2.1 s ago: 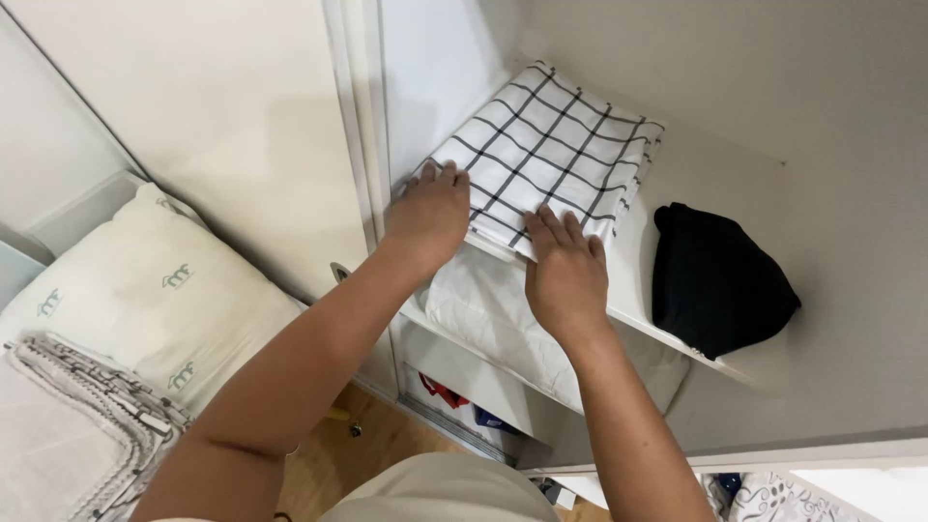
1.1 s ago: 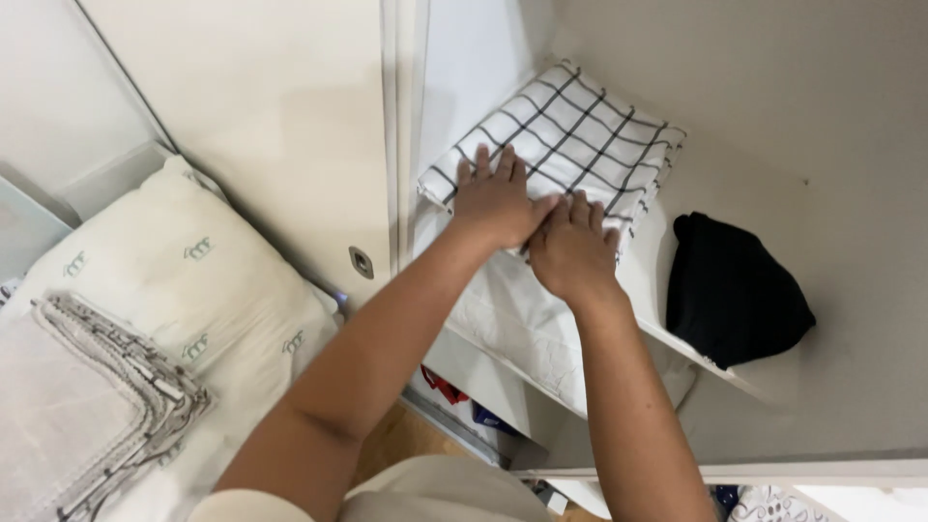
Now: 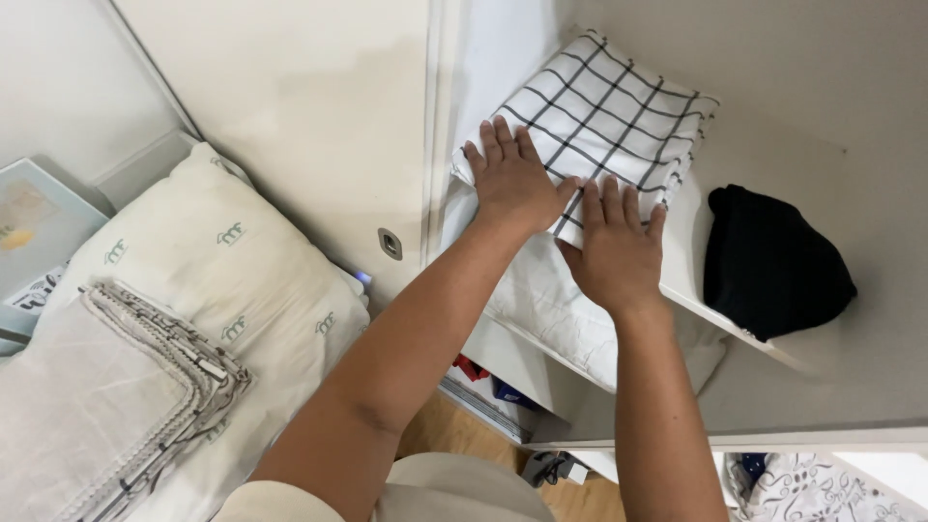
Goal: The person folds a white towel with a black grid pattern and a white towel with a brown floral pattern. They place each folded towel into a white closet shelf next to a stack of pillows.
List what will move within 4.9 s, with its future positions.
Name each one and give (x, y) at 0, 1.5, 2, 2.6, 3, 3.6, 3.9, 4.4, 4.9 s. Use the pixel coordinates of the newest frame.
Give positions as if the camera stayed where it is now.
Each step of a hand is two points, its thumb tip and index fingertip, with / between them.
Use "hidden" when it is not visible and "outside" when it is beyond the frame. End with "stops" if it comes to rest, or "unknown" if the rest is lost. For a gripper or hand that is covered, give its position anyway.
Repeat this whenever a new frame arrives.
left hand: (578, 179)/(514, 126) (427, 275)/(441, 228) (443, 349)/(446, 291) (337, 421)/(322, 363) (184, 445)/(145, 389) (38, 473)/outside (47, 473)/(7, 437) (19, 472)/outside (6, 471)/outside
right hand: (560, 244)/(594, 183) (446, 295)/(454, 234) (463, 357)/(460, 294) (359, 418)/(339, 357) (204, 446)/(165, 381) (62, 461)/(1, 420) (72, 468)/(26, 426) (39, 468)/(21, 415) (37, 498)/(21, 424)

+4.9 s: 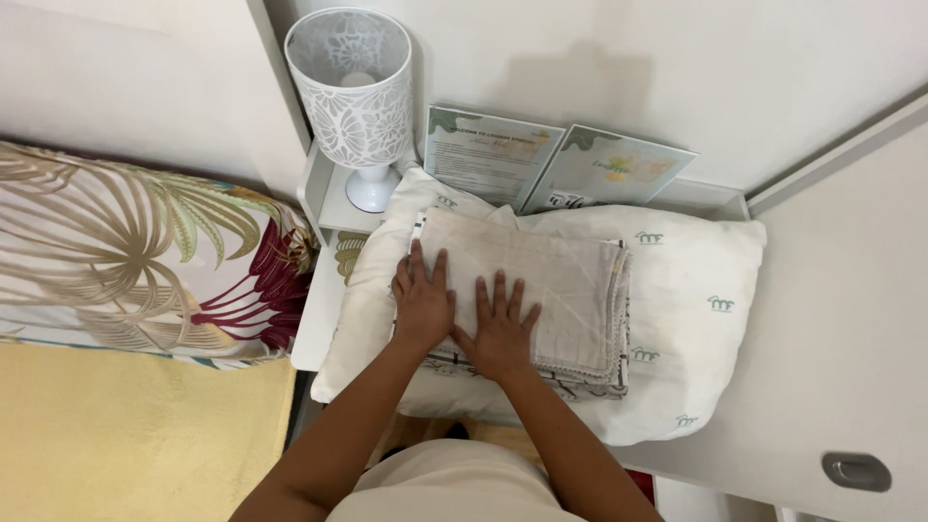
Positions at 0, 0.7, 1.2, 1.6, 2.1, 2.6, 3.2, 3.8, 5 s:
left hand: (451, 294)/(442, 250) (453, 264)/(428, 211) (443, 235)/(442, 215) (463, 241)/(461, 228) (449, 259)/(431, 234) (457, 246)/(441, 232) (451, 267)/(432, 245) (477, 278)/(455, 254) (501, 297)/(508, 277)
right hand: (450, 329)/(483, 279) (450, 331)/(483, 281) (455, 329)/(484, 283) (455, 329)/(485, 283) (487, 308)/(518, 269) (593, 259)/(598, 232) (570, 269)/(590, 244) (583, 294)/(601, 270) (577, 272)/(587, 268)

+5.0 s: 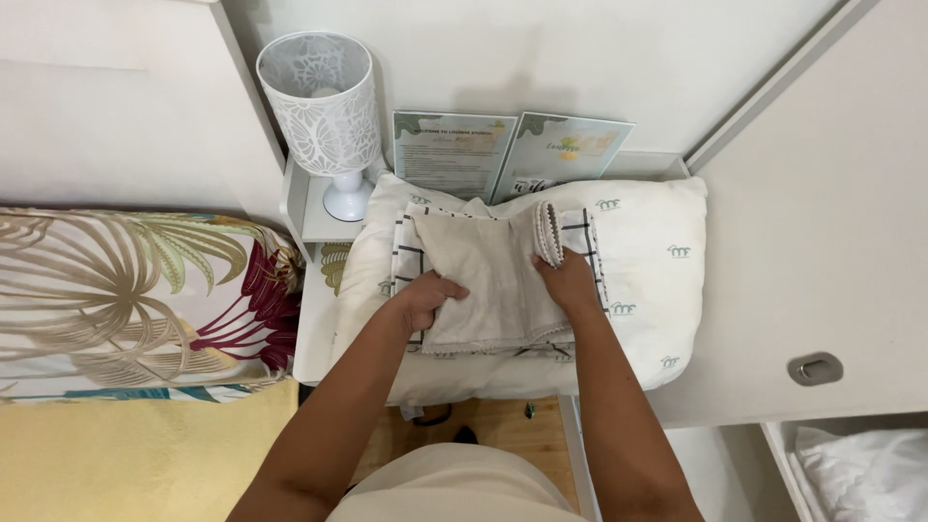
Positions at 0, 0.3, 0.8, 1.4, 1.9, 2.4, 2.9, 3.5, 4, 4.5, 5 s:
white towel with lace trim: (496, 278) (505, 282) (527, 305) (590, 347) (694, 398) outside outside outside outside outside outside
left hand: (467, 290)/(472, 272) (473, 287)/(479, 273) (496, 301)/(497, 290) (564, 348)/(562, 335) (697, 424)/(688, 394) outside outside outside outside outside outside
right hand: (534, 258)/(544, 255) (549, 261)/(557, 258) (570, 280)/(575, 282) (654, 327)/(670, 326) (813, 402)/(839, 394) outside outside outside outside outside outside

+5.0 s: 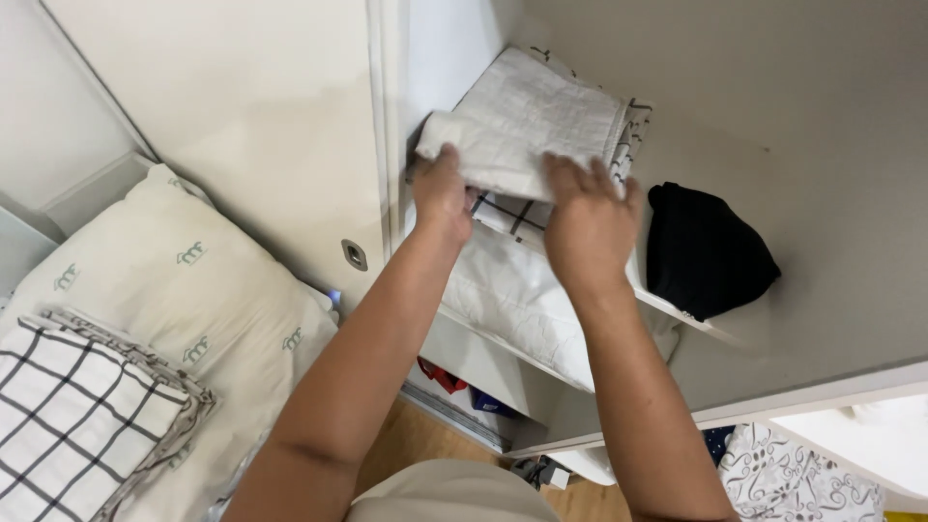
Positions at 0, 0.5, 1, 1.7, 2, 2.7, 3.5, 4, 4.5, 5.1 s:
white towel with lace trim: (534, 128) (549, 137) (540, 154) (548, 164) (552, 162) (530, 156) (544, 151) (543, 145) (556, 142) (564, 141)
left hand: (452, 145)/(450, 142) (507, 115)/(494, 103) (484, 82)/(502, 104) (505, 142)/(500, 127) (519, 126)/(504, 121) (532, 297)/(568, 204) (548, 238)/(587, 206) (590, 278)/(580, 208) (475, 159)/(470, 140) (492, 158)/(481, 104)
right hand: (574, 205)/(551, 157) (527, 215)/(544, 185) (593, 163)/(617, 140) (592, 167)/(624, 140) (603, 171)/(628, 156) (610, 144)/(601, 147) (632, 131)/(644, 109) (573, 169)/(617, 126) (495, 247)/(514, 189) (495, 235)/(513, 175)

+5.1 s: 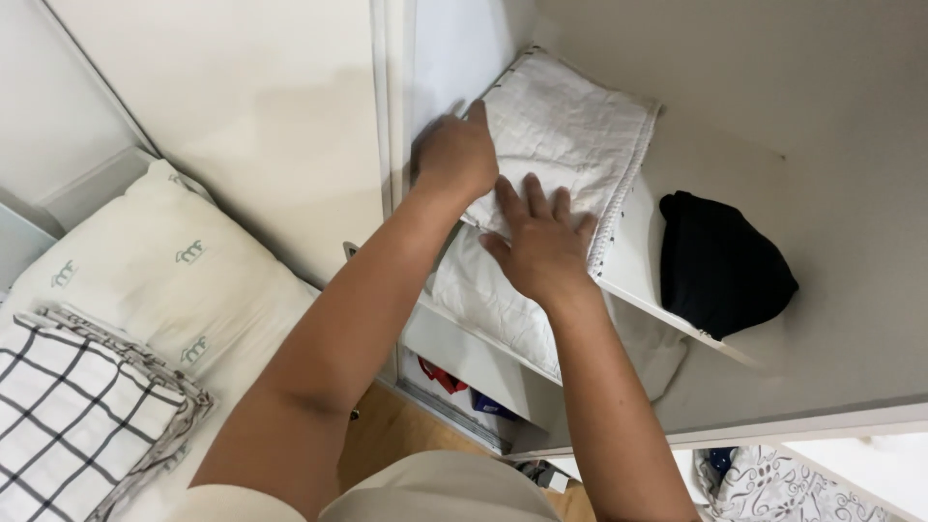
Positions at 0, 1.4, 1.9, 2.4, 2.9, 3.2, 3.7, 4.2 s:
white towel with lace trim: (558, 145) (537, 163) stops
left hand: (481, 164)/(470, 107) (518, 211)/(506, 171) (489, 240)/(487, 198) (461, 274)/(465, 221) (439, 326)/(444, 274) (406, 378)/(403, 325) (287, 462)/(264, 419) outside/(33, 504)
right hand: (482, 244)/(502, 182) (496, 256)/(551, 193) (483, 261)/(513, 212) (466, 278)/(481, 222) (455, 339)/(473, 273) (420, 391)/(429, 326) (307, 468)/(284, 406) outside/(64, 483)

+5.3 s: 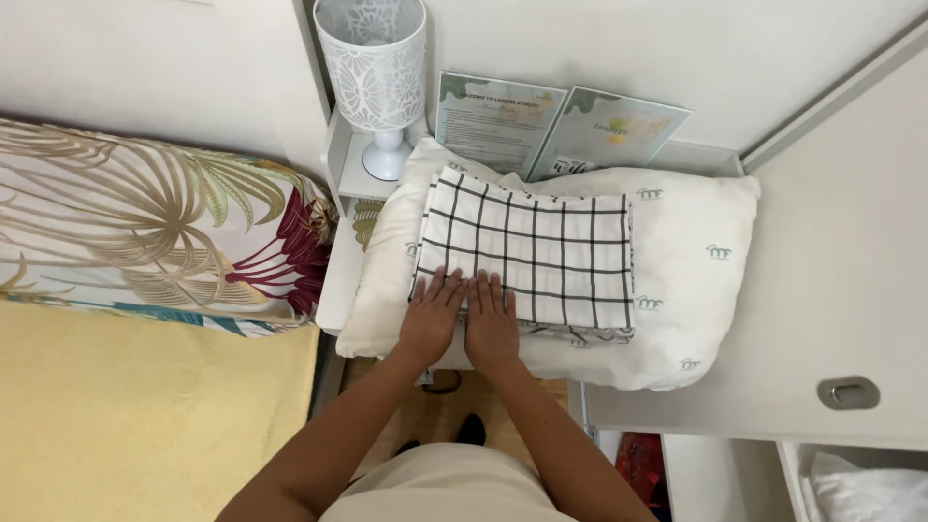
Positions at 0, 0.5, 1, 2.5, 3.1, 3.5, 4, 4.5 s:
white towel with black grid pattern: (525, 254) (525, 254) (520, 266) (521, 264) (527, 265) (519, 264) (514, 276) (513, 279)
left hand: (450, 309)/(464, 279) (450, 303)/(458, 276) (432, 256)/(417, 237) (446, 245)/(401, 221) (428, 255)/(430, 211) (413, 267)/(419, 229) (428, 264)/(408, 239) (448, 261)/(431, 254)
right hand: (469, 314)/(474, 278) (457, 302)/(465, 267) (462, 305)/(462, 269) (459, 312)/(457, 281) (450, 324)/(462, 302) (549, 293)/(541, 276) (636, 295)/(611, 275) (598, 289)/(603, 283)

